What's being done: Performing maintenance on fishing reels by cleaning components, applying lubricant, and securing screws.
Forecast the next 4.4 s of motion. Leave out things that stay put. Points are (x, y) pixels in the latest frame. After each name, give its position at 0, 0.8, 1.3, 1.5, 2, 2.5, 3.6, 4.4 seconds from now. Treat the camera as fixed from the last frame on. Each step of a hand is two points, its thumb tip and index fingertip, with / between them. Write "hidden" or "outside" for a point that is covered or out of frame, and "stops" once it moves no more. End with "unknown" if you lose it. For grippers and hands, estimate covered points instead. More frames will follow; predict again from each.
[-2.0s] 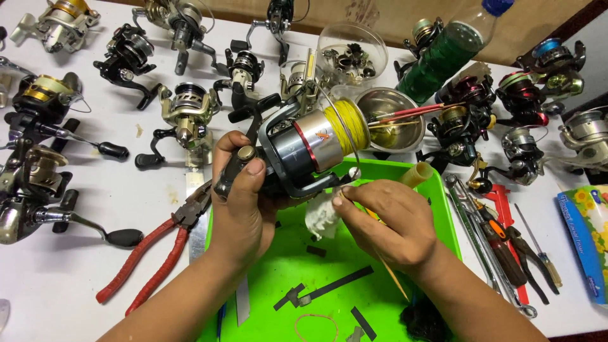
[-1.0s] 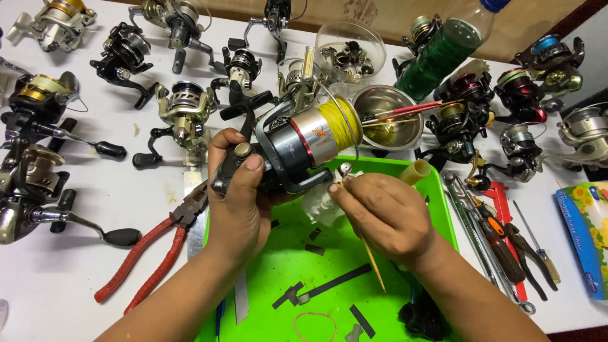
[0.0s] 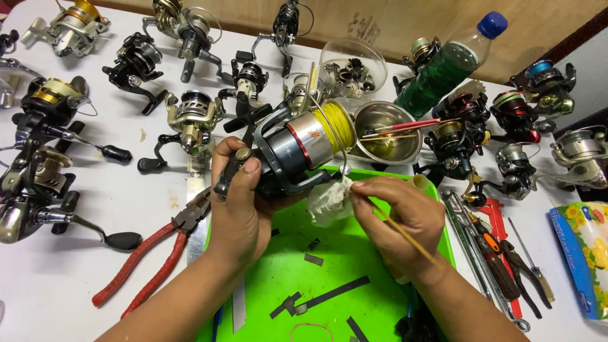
black and silver reel with yellow line: (291, 148) (297, 153) (295, 154) (295, 153) (286, 152) (287, 154) (321, 184) (314, 182)
crumpled white tissue: (330, 201) (326, 211) (326, 215) (329, 214) (361, 258) (367, 267) stops
thin wooden stick: (397, 228) (381, 234) (380, 235) (388, 249) (404, 228) (354, 259) (360, 254) (360, 254)
left hand: (251, 157)/(240, 145) (258, 160)/(247, 149) (258, 161)/(251, 153) (255, 161)/(250, 150) (246, 155)/(262, 145) (250, 154)/(258, 147) (293, 168)/(291, 156) (282, 161)/(283, 151)
right hand: (352, 197)/(358, 192) (346, 191)/(350, 199) (338, 195)/(356, 207) (342, 213)/(363, 226) (376, 226)/(385, 248) (371, 260)/(381, 255) (384, 184)/(367, 166) (374, 190)/(365, 155)

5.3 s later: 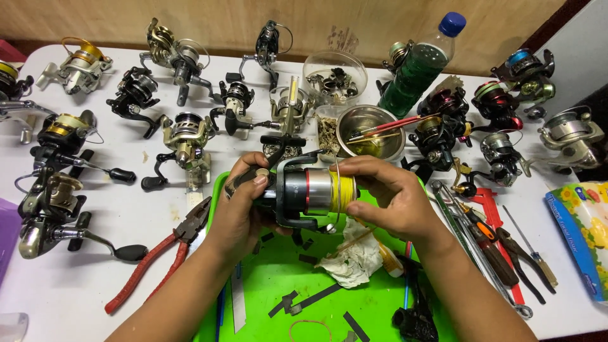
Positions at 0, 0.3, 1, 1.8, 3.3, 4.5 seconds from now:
black and silver reel with yellow line: (299, 190) (297, 190) (311, 214) (281, 179) (321, 145) (353, 204)
left hand: (265, 174)/(267, 162) (261, 173)/(268, 161) (277, 194)/(281, 177) (243, 177)/(252, 162) (270, 174)/(323, 184) (320, 269)/(353, 257)
right hand: (348, 210)/(342, 169) (349, 214)/(344, 169) (356, 189)/(354, 191) (356, 214)/(343, 138) (390, 117)/(383, 164) (414, 178)/(399, 208)

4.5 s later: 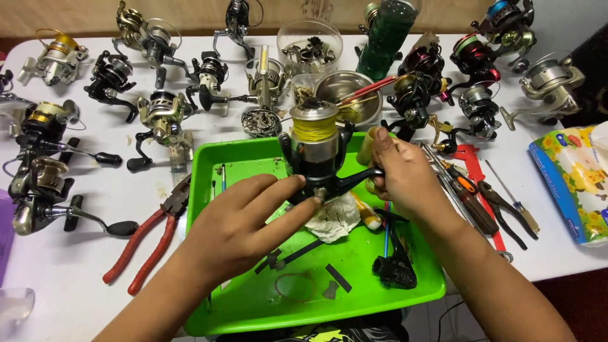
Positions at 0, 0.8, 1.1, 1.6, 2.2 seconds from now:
black and silver reel with yellow line: (315, 157) (311, 141) (302, 150) (283, 164) (250, 166)
left hand: (280, 214)/(312, 202) (321, 238)/(331, 232) (338, 243)/(359, 226) (274, 166)/(281, 146) (252, 173)/(249, 155)
right hand: (377, 129)/(368, 162) (381, 115)/(372, 150) (369, 120)/(366, 156) (349, 117)/(347, 161) (313, 201)/(329, 123)

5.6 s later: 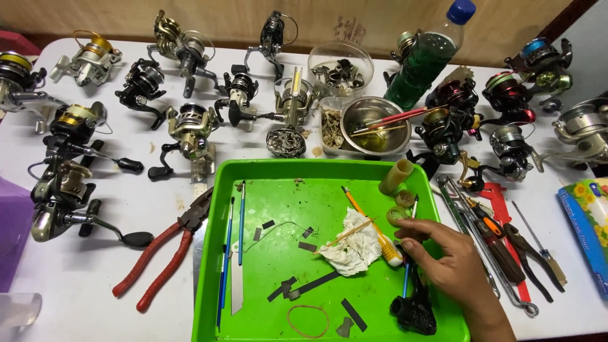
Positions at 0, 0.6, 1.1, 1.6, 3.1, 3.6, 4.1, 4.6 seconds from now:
left hand: (9, 241)/(11, 240) (39, 238)/(35, 232) (47, 244)/(39, 235) (54, 250)/(43, 239) unknown
right hand: (403, 245)/(395, 222) (405, 244)/(398, 222) (403, 245)/(398, 222) (404, 245)/(399, 221) (416, 245)/(397, 240) (422, 269)/(407, 244) (421, 257)/(405, 230) (343, 225)/(332, 156)

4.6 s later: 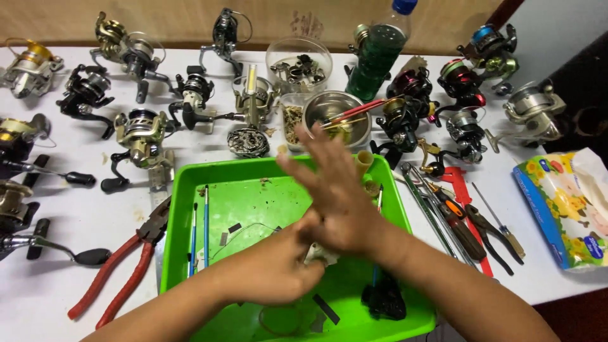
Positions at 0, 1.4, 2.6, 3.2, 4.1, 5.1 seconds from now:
silver reel with white line: (253, 98) (235, 77) (282, 173) (270, 194) (285, 200) (277, 182)
left hand: (325, 267)/(345, 199) (257, 235)/(277, 211) (303, 199)/(295, 162) (275, 190)/(264, 147) (262, 180)/(272, 153) (274, 179)/(256, 139)
right hand: (301, 222)/(285, 153) (251, 50)/(249, 49) (342, 176)/(349, 163) (298, 206)/(297, 176) (329, 205)/(321, 207) (333, 186)/(335, 165)

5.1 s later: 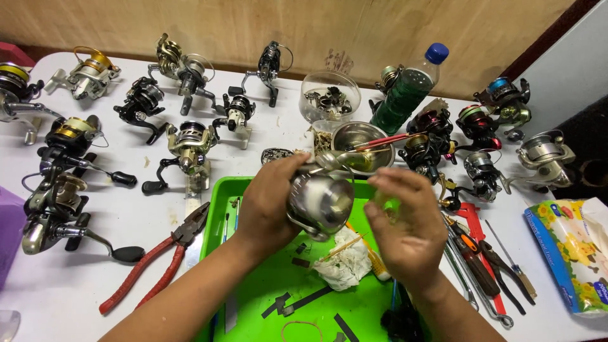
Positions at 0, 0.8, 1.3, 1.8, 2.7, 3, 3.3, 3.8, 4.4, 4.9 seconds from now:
silver reel with white line: (318, 198) (307, 181) (328, 189) (390, 167) (410, 161) (395, 169) (409, 158) (406, 147) (372, 154) (358, 161)
left hand: (312, 195)/(304, 157) (321, 197)/(327, 190) (330, 208)/(323, 180) (352, 256)/(363, 240) (307, 183)/(318, 172) (334, 206)/(350, 191) (326, 239)/(336, 238) (275, 182)/(283, 166) (252, 139)/(262, 121) (315, 155)/(352, 169)
right hand: (371, 206)/(377, 187) (377, 192)/(356, 192) (401, 199)/(398, 243) (450, 165)/(444, 212) (486, 200)/(463, 246) (451, 206)/(441, 247) (465, 193)/(449, 236) (476, 180)/(458, 224) (462, 178)/(448, 219) (473, 163)/(449, 210)

